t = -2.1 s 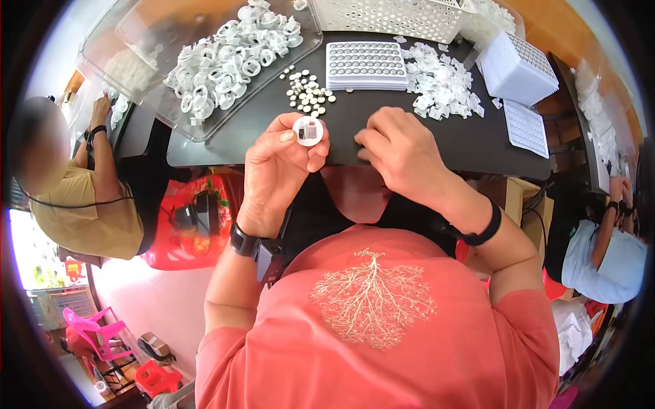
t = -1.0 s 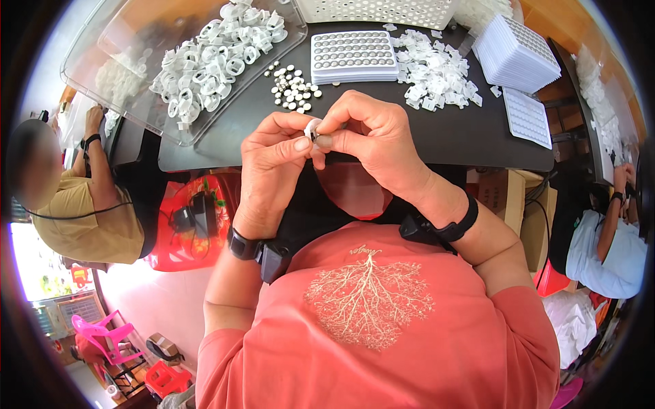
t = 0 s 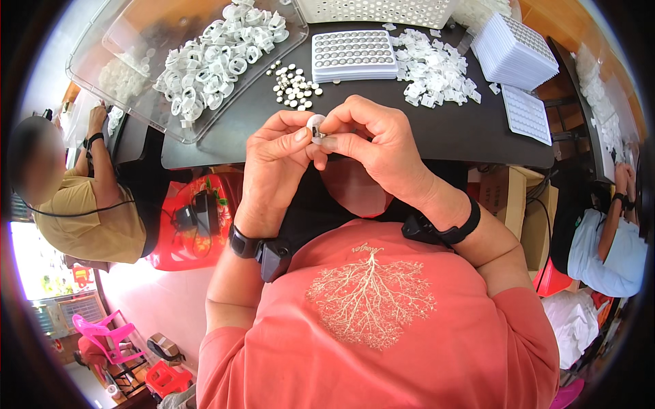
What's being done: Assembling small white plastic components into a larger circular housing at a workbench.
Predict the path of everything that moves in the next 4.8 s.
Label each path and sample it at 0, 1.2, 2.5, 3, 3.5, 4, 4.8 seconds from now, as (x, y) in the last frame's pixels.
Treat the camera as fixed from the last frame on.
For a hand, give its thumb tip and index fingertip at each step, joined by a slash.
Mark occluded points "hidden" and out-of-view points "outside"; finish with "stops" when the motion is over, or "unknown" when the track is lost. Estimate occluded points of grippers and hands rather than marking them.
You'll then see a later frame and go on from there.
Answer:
round white plastic housing: (317, 129) (324, 137) (323, 134) (328, 138) (327, 138) (325, 137) (311, 133)
left hand: (301, 128)/(312, 119) (309, 133)/(319, 126) (306, 129)/(319, 124) (313, 130)/(324, 126) (314, 131)/(324, 127) (312, 134)/(320, 126) (296, 138)/(306, 122)
right hand: (329, 141)/(329, 135) (331, 144)/(337, 140) (334, 149)/(336, 142) (338, 147)/(335, 135) (337, 144)/(342, 140) (335, 148)/(338, 145) (317, 135)/(323, 127)

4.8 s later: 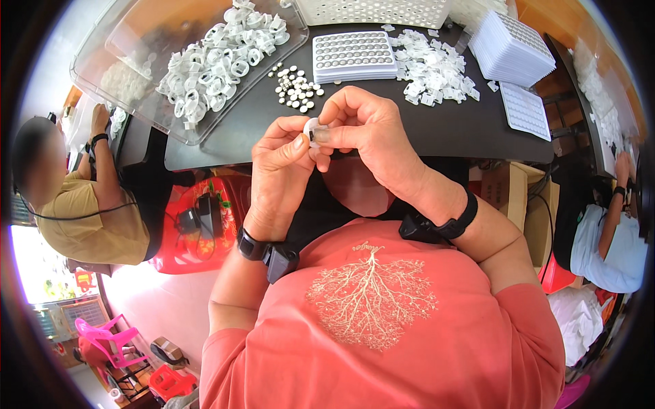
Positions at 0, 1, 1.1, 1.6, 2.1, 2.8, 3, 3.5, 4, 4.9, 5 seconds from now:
round white plastic housing: (314, 132) (302, 139) (293, 140) (278, 126) (278, 132) (276, 125) (276, 116) (273, 117) (315, 113) (323, 113) (323, 113)
left hand: (299, 137)/(308, 121) (285, 137)/(299, 128) (278, 136)/(296, 128) (251, 124)/(276, 115) (252, 130)/(274, 120) (253, 126)/(275, 116) (253, 117)/(274, 107) (247, 118)/(267, 107) (299, 115)/(310, 101) (305, 112)/(320, 100) (306, 112)/(320, 100)
right hand: (319, 134)/(326, 126) (303, 136)/(317, 129) (298, 138)/(311, 131) (324, 114)/(318, 109) (326, 123)/(323, 121) (317, 129)/(318, 125) (312, 138)/(314, 129) (314, 158)/(317, 153) (324, 105)/(323, 109) (341, 114)/(339, 110) (340, 115)/(339, 111)

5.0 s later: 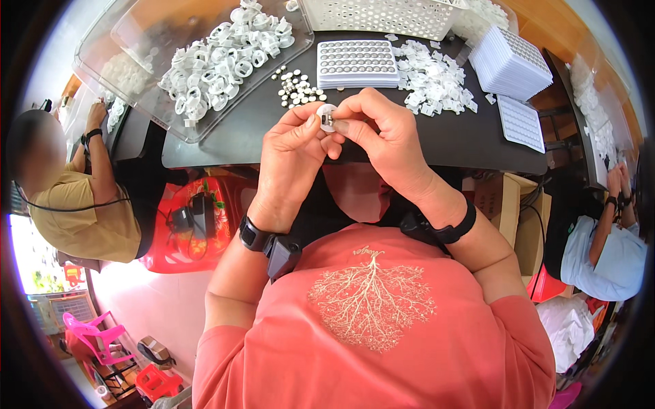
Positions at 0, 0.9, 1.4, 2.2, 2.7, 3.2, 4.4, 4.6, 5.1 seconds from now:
round white plastic housing: (327, 118) (337, 120) (348, 117) (337, 106) (333, 110) (326, 119) (304, 103) (309, 99) (332, 83)
left hand: (311, 116)/(325, 105) (320, 113)/(335, 108) (334, 108)/(345, 104) (344, 114)/(342, 100) (332, 113)/(329, 101) (311, 115)/(323, 104) (289, 104)/(300, 92) (295, 97)/(305, 86) (311, 81)/(329, 71)
right hand: (344, 121)/(343, 116) (350, 124)/(351, 117) (361, 121)/(365, 114) (373, 121)/(371, 115) (374, 120)/(367, 115) (365, 119)/(357, 119) (350, 130)/(346, 130) (345, 126)/(343, 123) (328, 142)/(321, 133)

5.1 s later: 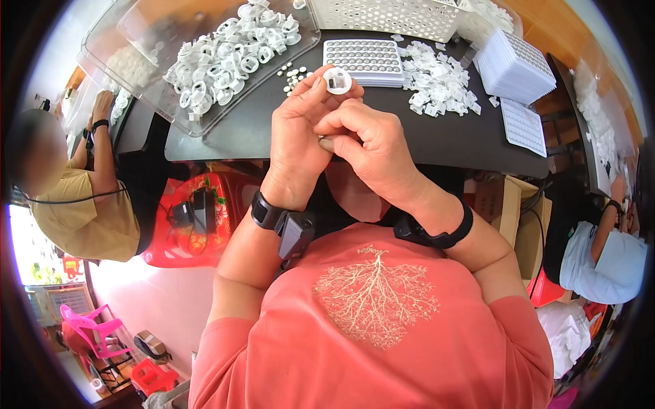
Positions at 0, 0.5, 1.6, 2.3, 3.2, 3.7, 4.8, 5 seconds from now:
round white plastic housing: (337, 81) (342, 92) (342, 118) (344, 120) (346, 121) (350, 134) (318, 115) (319, 116)
silver button cell battery: hidden (337, 131) (344, 119) (345, 120) hidden hidden hidden hidden
left hand: (316, 78)/(334, 69) (322, 89)/(337, 78) (328, 112)/(342, 103) (331, 116)/(343, 106) (335, 116)/(347, 106) (339, 131)/(348, 121) (303, 114)/(318, 103) (305, 115)/(318, 103)
right hand: (331, 139)/(325, 130) (344, 136)/(346, 126) (353, 120)/(353, 117) (360, 119)/(355, 119) (360, 119)/(359, 117) (353, 133)/(362, 126) (367, 98)/(365, 97) (369, 95)/(367, 94)

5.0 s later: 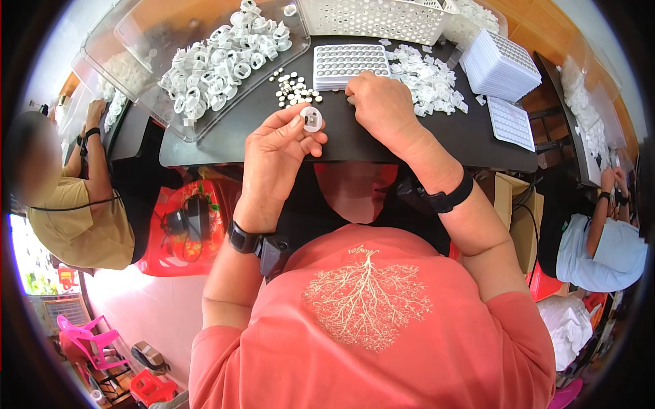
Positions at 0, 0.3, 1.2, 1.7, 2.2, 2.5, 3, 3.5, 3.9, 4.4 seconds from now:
round white plastic housing: (311, 119) (313, 120) (323, 120) (325, 120) (322, 118) (325, 116) (337, 114) (346, 120) (353, 125) (342, 121)
left hand: (297, 118)/(309, 106) (299, 120)/(311, 109) (312, 117)/(320, 108) (312, 117)/(322, 110) (308, 113)/(320, 107) (310, 111)/(324, 107) (324, 111)/(334, 104) (341, 123)/(346, 109) (348, 126)/(349, 114) (332, 123)/(338, 113)
right hand: (359, 98)/(357, 98) (359, 104)/(356, 98) (338, 120)/(336, 115) (344, 122)/(340, 118) (341, 121)/(338, 119) (334, 118)/(336, 117) (341, 112)/(345, 109) (350, 114)/(353, 117) (357, 117)/(362, 124) (440, 118)/(443, 117)

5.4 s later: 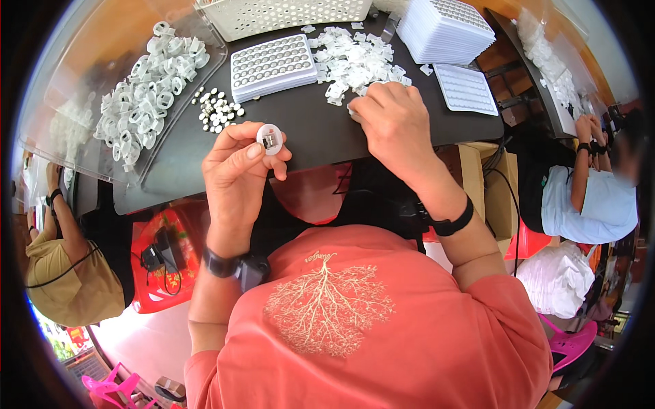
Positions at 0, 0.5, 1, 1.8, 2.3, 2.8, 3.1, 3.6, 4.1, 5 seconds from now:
small white plastic battery cover: (353, 110) (353, 114) (269, 123) (263, 131) (267, 135) (270, 132) (266, 134) hidden hidden hidden
round white plastic housing: hidden hidden hidden hidden hidden hidden hidden hidden (171, 84) (238, 144)
left hand: (253, 142)/(263, 126) (254, 139)/(265, 122) (248, 132)/(265, 116) (245, 127)/(264, 116) unknown
right hand: (367, 110)/(367, 113) (359, 119)/(366, 113) (278, 120)/(288, 120) (269, 125)/(274, 123) (273, 127)/(279, 123) (263, 131)/(266, 130) (260, 137)/(254, 128) (198, 52)/(192, 36) (186, 94)/(180, 85) (249, 138)/(239, 132)

